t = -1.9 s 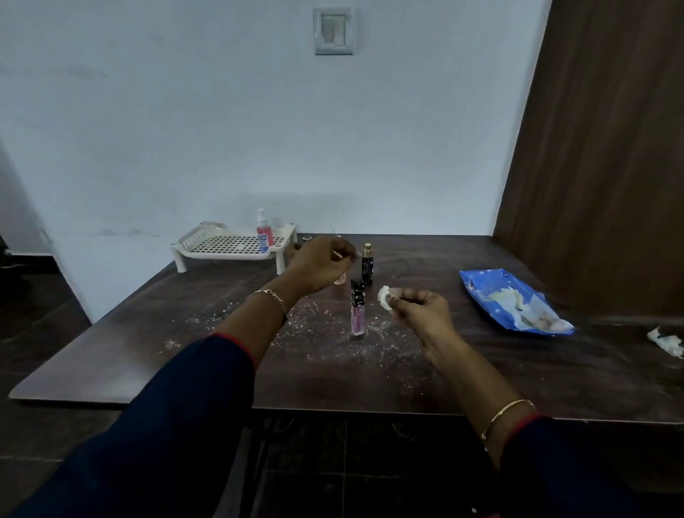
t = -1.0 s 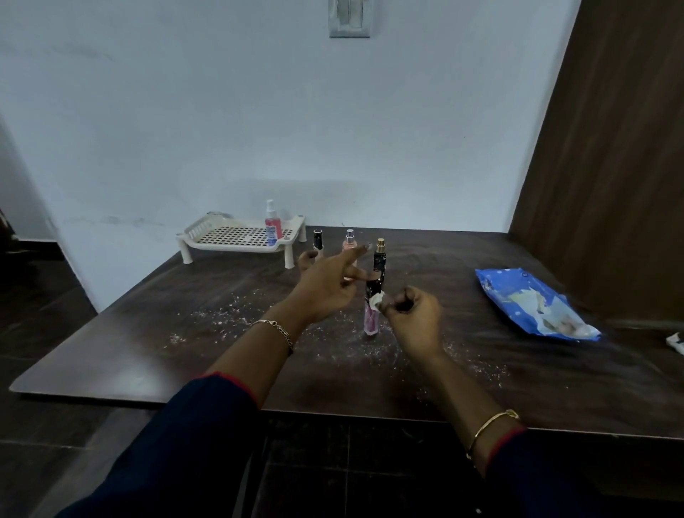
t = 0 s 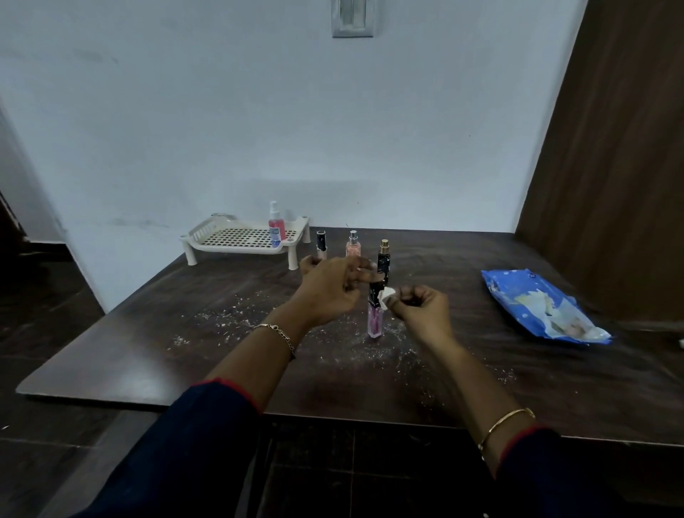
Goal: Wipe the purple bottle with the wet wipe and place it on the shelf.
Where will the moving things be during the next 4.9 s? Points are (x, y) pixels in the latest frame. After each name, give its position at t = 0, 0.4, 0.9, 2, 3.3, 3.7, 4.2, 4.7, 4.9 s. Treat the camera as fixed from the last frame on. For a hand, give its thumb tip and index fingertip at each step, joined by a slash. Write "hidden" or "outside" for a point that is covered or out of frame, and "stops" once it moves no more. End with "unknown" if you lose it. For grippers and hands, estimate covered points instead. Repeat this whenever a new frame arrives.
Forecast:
crumpled white wet wipe: (387, 297) (384, 297) (379, 287) (400, 306) (405, 287) (384, 281) (380, 285) stops
left hand: (354, 286)/(376, 267) (353, 284)/(375, 269) (355, 281)/(374, 268) (385, 277)/(377, 270) (376, 274)/(381, 267) (364, 277)/(371, 270) (359, 281)/(366, 272) (374, 289)/(368, 278) (373, 287)/(367, 277)
right hand: (385, 299)/(390, 296) (385, 298)/(388, 295) (381, 288)/(395, 292) (401, 308)/(410, 307) (408, 290)/(418, 292) (388, 283)/(391, 279) (381, 288)/(386, 287) (379, 286)/(386, 282) (375, 285)/(384, 281)

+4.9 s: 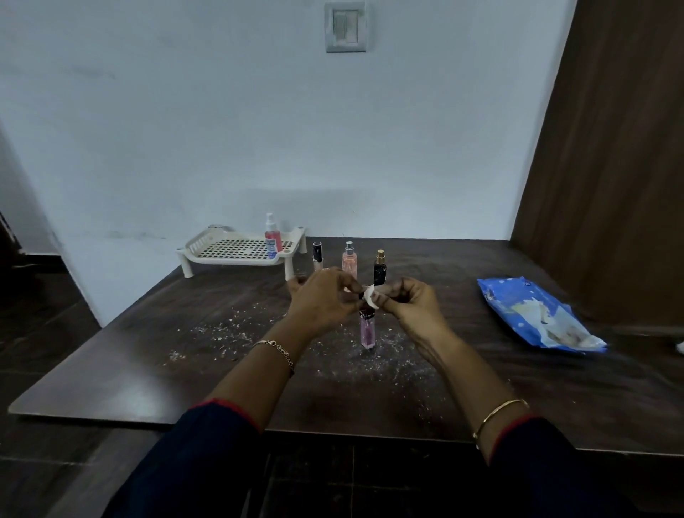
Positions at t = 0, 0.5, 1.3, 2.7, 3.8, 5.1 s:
crumpled white wet wipe: (371, 297) (373, 290) (376, 313) (385, 297) (384, 322) (385, 320)
left hand: (369, 299)/(363, 289) (368, 297)/(365, 289) (350, 306)/(367, 289) (367, 301)/(370, 294) (360, 301)/(365, 291) (385, 299)/(377, 299)
right hand: (371, 298)/(380, 293) (377, 292)/(380, 283) (380, 318)/(386, 314) (388, 303)/(394, 301) (384, 323)/(383, 317) (374, 323)/(389, 330)

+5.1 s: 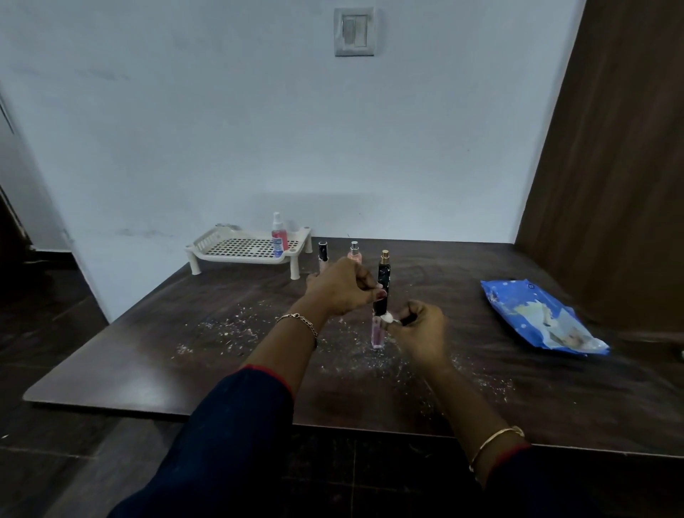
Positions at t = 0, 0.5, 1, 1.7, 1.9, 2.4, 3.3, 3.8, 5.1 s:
crumpled white wet wipe: (388, 318) (403, 313) (386, 324) (394, 314) (388, 317) (401, 322) (391, 323) (394, 311) (402, 331)
left hand: (389, 298)/(381, 297) (393, 294)/(387, 291) (393, 293)/(384, 292) (398, 294)/(373, 297) (411, 295)/(369, 291) (404, 294)/(368, 296) (398, 293)/(367, 292) (395, 296)/(370, 298) (398, 291)/(379, 287)
right hand: (378, 321)/(392, 328) (403, 321)/(407, 314) (395, 328)/(390, 326) (395, 319)/(396, 320) (396, 321)/(393, 322) (411, 328)/(406, 327) (401, 325)/(393, 321) (393, 317)/(403, 325) (405, 337)/(409, 326)

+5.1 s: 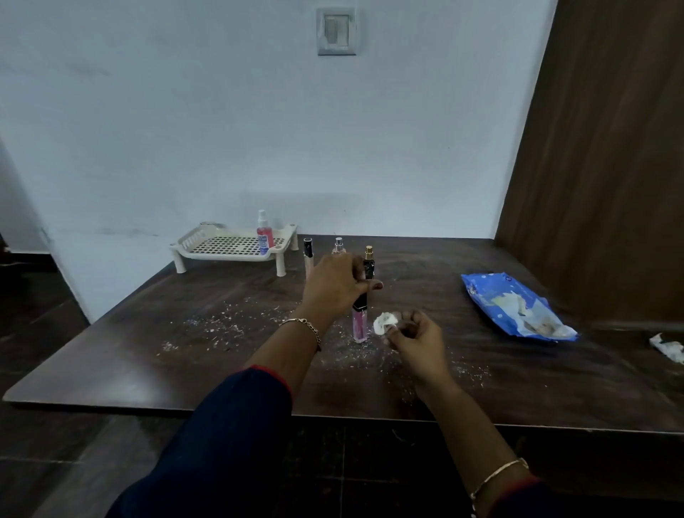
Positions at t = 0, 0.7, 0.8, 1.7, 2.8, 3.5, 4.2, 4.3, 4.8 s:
crumpled white wet wipe: (385, 323) (374, 309) (372, 310) (364, 327) (367, 318) (367, 323) (370, 313) stops
right hand: (387, 329)/(391, 318) (373, 310)/(376, 311) (372, 312)/(375, 315) (370, 323)/(374, 330) (372, 314)/(374, 316) (374, 316)/(371, 318) (370, 320)/(377, 313) stops

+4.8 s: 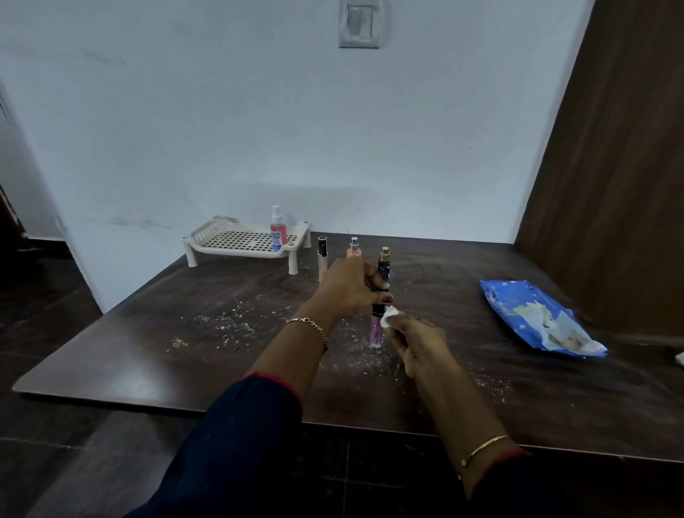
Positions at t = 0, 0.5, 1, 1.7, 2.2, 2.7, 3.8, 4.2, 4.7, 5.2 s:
purple bottle with black cap: (377, 317) (377, 319) (379, 319) (374, 292) (373, 284) (361, 272) (369, 284) (363, 292) (366, 281) (367, 283)
crumpled white wet wipe: (389, 316) (381, 317) (380, 322) (380, 295) (381, 287) (385, 302) (375, 289) (384, 315) (371, 289) (372, 292)
left hand: (392, 299)/(385, 290) (393, 296)/(383, 292) (391, 306)/(384, 293) (374, 272)/(366, 263) (366, 268)/(365, 255) (340, 254)/(345, 240) (360, 271)/(360, 251) (352, 273)/(355, 256) (365, 278)/(366, 259) (364, 280)/(365, 261)
right hand: (383, 324)/(389, 318) (382, 325)/(389, 323) (380, 326)/(389, 325) (374, 300)/(382, 291) (378, 293)/(383, 275) (382, 307)/(389, 290) (373, 291)/(378, 295) (381, 316)/(389, 320) (365, 292)/(371, 288) (366, 292)/(374, 291)

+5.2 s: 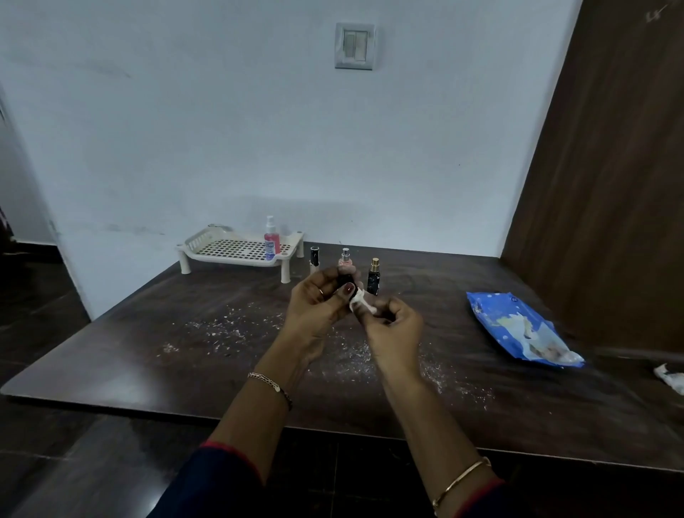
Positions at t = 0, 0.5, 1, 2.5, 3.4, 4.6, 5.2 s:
purple bottle with black cap: (355, 293) (346, 299) (356, 301) (337, 285) (338, 299) (334, 294) (323, 297)
crumpled white wet wipe: (360, 301) (374, 334) (384, 326) (395, 311) (350, 315) (366, 309) (333, 312)
left hand: (353, 289)/(354, 272) (328, 283)/(332, 263) (342, 294)/(335, 280) (321, 269)/(321, 252) (329, 279)/(326, 270) (316, 282)/(316, 268) (311, 281)/(311, 276)
right hand: (354, 301)/(361, 300) (376, 337)/(377, 336) (374, 325)/(384, 328) (398, 308)/(404, 304) (354, 325)/(352, 313) (358, 314)/(366, 306) (344, 329)/(329, 308)

